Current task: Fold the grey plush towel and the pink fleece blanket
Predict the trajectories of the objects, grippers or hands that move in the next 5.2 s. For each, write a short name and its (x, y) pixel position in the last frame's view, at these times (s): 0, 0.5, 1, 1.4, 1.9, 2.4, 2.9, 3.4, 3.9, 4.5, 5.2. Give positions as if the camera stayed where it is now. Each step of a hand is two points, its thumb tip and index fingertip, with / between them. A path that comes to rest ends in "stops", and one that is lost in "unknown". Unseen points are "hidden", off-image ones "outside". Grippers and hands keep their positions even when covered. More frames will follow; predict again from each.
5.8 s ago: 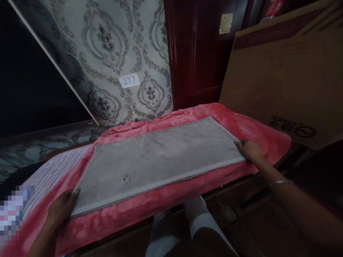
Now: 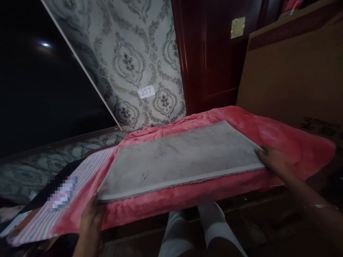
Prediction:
grey plush towel: hidden (183, 158) (194, 153) (193, 155) (198, 153) (199, 154) (201, 158) (201, 156) (200, 156) (196, 154) (196, 154)

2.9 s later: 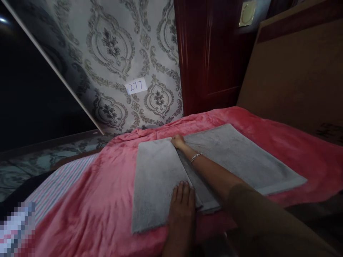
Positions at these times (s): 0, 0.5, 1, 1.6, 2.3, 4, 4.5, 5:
grey plush towel: (208, 173) (208, 172) (207, 173) (204, 173) (204, 173) (192, 167) (190, 172) (183, 174)
left hand: (186, 201)/(193, 188) (185, 202)/(194, 188) (190, 208)/(198, 194) (160, 163)/(155, 153) (159, 161)/(156, 151) (188, 163)/(186, 152) (175, 150)/(178, 146) (173, 149)/(175, 145)
right hand: (171, 141)/(171, 143) (174, 140)/(173, 142) (175, 140)/(174, 139) (162, 158)/(165, 147) (178, 210)/(174, 183) (273, 159)/(282, 165) (247, 154)/(247, 153) (214, 189)/(203, 180)

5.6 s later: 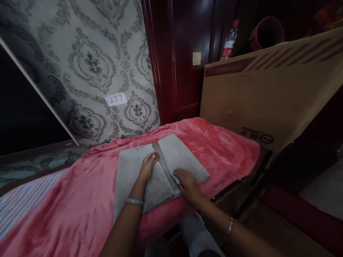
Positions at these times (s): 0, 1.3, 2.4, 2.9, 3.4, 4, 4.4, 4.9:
grey plush towel: (160, 172) (158, 169) (152, 175) stops
left hand: (155, 155)/(156, 153) (141, 146)/(141, 141) (129, 155)/(128, 158) (135, 161)/(129, 163) (131, 165)/(127, 167) (124, 166)/(123, 167) (141, 157)/(138, 151) (142, 159)/(137, 152)
right hand: (182, 185)/(171, 174) (148, 188)/(137, 179) (126, 214)/(121, 206) (125, 214)/(120, 208) (124, 218)/(119, 212) (134, 194)/(132, 182) (135, 203)/(129, 187) (146, 151)/(147, 144)

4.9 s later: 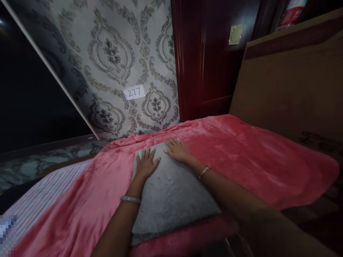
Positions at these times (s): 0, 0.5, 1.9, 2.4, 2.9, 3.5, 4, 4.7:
grey plush towel: (171, 187) (171, 187) (168, 184) (164, 170) (161, 156) (172, 186) (173, 183) (173, 189)
left hand: (159, 158)/(154, 150) (160, 158)/(154, 150) (142, 182)/(136, 171) unknown
right hand: (164, 152)/(165, 142) (167, 157)/(167, 149) (192, 170)/(188, 157) unknown

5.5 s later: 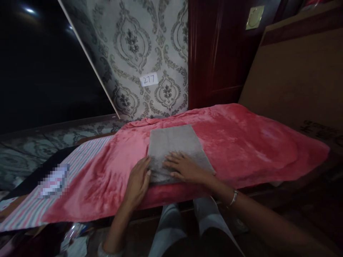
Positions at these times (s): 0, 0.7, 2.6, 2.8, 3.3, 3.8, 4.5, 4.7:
grey plush towel: (177, 151) (177, 151) (175, 153) (175, 154) (174, 153) (300, 144) hidden hidden
left hand: (148, 174)/(151, 163) (179, 143)/(179, 135) (148, 153)/(154, 149) (149, 148)/(154, 144) (156, 138)/(156, 129) (255, 106)/(256, 87) unknown
right hand: (169, 177)/(162, 165) (168, 181)/(160, 169) (199, 144)/(193, 143) unknown

